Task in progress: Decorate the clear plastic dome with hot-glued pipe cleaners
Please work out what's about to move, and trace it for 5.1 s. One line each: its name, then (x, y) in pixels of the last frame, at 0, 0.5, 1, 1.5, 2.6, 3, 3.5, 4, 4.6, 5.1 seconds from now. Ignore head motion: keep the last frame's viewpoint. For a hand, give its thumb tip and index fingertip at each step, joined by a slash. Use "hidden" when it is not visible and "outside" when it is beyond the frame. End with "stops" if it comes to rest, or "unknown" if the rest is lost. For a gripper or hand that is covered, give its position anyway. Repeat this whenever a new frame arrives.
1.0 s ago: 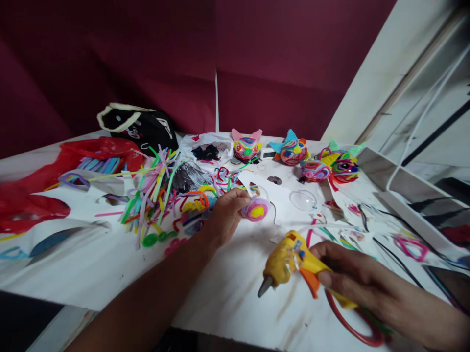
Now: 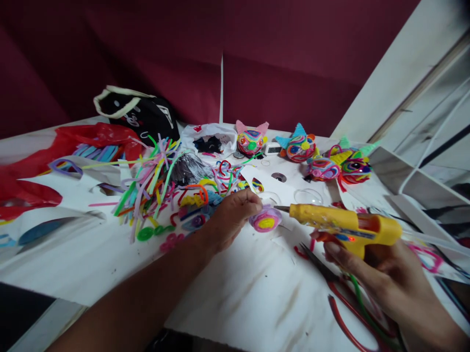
yellow hot glue gun: (347, 226) (342, 228) (339, 233) hidden (338, 236) (339, 235) (342, 233) (347, 227) (298, 277) (304, 281)
clear dome with purple, pink and yellow pipe cleaners: (266, 216) (268, 217) (267, 218) (267, 218) (267, 218) (267, 217) (267, 215) (262, 209) (260, 209) (266, 214)
right hand: (327, 248)/(338, 229) (327, 248)/(329, 232) (327, 251)/(329, 234) unknown

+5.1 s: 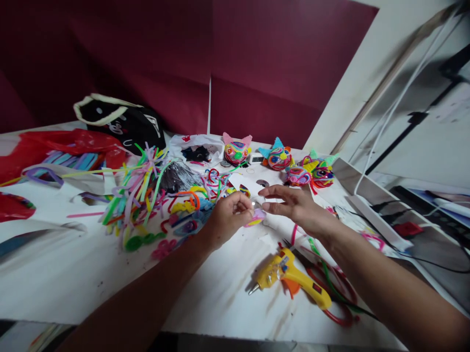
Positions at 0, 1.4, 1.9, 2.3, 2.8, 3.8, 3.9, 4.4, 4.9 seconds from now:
clear dome with purple, pink and yellow pipe cleaners: (255, 213) (252, 215) (250, 214) (251, 216) (251, 216) (255, 220) (255, 219) (255, 222) (255, 224)
right hand: (262, 206)/(260, 195) (256, 216)/(261, 200) (258, 214)/(260, 198) (257, 215)/(261, 202) (258, 215)/(260, 202) (262, 216)/(262, 206) (262, 217)/(262, 206) stops

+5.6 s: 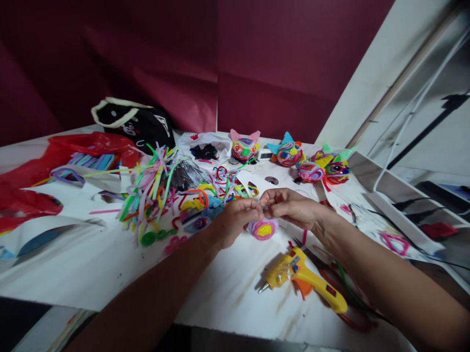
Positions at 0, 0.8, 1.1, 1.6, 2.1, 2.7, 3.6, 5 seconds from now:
clear dome with purple, pink and yellow pipe cleaners: (263, 226) (261, 227) (261, 228) (273, 213) (274, 210) (271, 209) (263, 218) (262, 216)
left hand: (264, 217)/(260, 217) (261, 218)/(259, 218) (262, 219)/(260, 219) (265, 209)/(264, 208) (265, 206)/(268, 201) (262, 203)/(266, 194) (262, 211)/(256, 211) (262, 213)/(257, 213)
right hand: (269, 218)/(263, 206) (267, 221)/(263, 209) (268, 222)/(264, 209) (280, 204)/(277, 194) (282, 202)/(278, 191) (280, 202)/(278, 192) (267, 212)/(262, 200) (269, 216)/(263, 201)

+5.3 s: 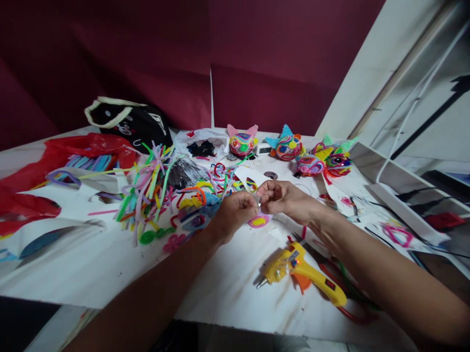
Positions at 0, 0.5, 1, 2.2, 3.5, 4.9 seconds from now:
yellow hot glue gun: (297, 264) (297, 264) (297, 264) (297, 263) (323, 211) (320, 222)
clear dome with purple, pink and yellow pipe cleaners: (259, 213) (259, 214) (259, 214) (253, 203) (257, 204) (260, 204)
left hand: (258, 212)/(253, 211) (258, 207)/(255, 208) (257, 207)/(254, 207) (251, 198)/(246, 198) (253, 200)/(248, 200) (259, 207)/(256, 204)
right hand: (264, 213)/(260, 198) (266, 213)/(260, 196) (267, 211)/(259, 193) (313, 287)/(308, 272) (334, 231)/(335, 223) (311, 246)/(308, 231)

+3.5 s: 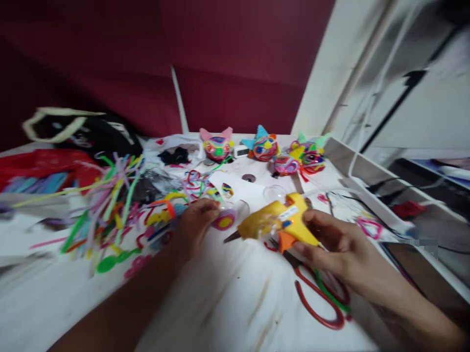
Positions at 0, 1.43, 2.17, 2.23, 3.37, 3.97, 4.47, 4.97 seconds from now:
yellow hot glue gun: (283, 221) (283, 230) (282, 233) (282, 233) (281, 232) (284, 230) (282, 232) (285, 228)
left hand: (219, 213)/(215, 213) (224, 220)/(222, 217) (225, 221)/(222, 219) (225, 222)/(222, 219) (225, 220)/(221, 220) stops
right hand: (293, 243)/(295, 233) (281, 254)/(278, 238) (278, 250)/(278, 241) (279, 250)/(279, 241) (280, 249)/(280, 237) (283, 250)/(283, 240) (283, 251)/(279, 243) (284, 245)/(282, 237)

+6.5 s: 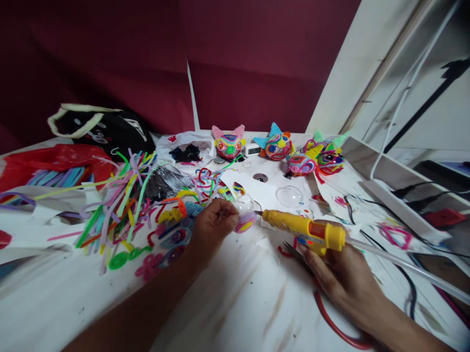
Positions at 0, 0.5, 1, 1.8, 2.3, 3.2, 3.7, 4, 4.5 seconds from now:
yellow hot glue gun: (305, 231) (298, 233) (286, 263) (285, 270) stops
clear dome with purple, pink and yellow pipe cleaners: (245, 214) (225, 202) (214, 196) (222, 196) (225, 200) (233, 206) (234, 208) (238, 209) (238, 209)
short pink pipe cleaner: (299, 237) (299, 237) (299, 237) (299, 237) (314, 232) (335, 225) (330, 242) stops
left hand: (238, 218)/(233, 216) (219, 199)/(213, 199) (207, 193)/(202, 190) (215, 195)/(209, 192) (218, 198)/(214, 195) (225, 203)/(221, 198) (228, 205)/(223, 201) (232, 207)/(226, 204) (232, 208)/(227, 204)
right hand: (304, 251)/(306, 253) (292, 253)/(303, 253) (289, 283)/(290, 273) (326, 257)/(316, 258) (297, 231)/(299, 239) (345, 229)/(345, 230) (346, 271)/(348, 278) (362, 261)/(358, 264) (354, 249)/(356, 254)

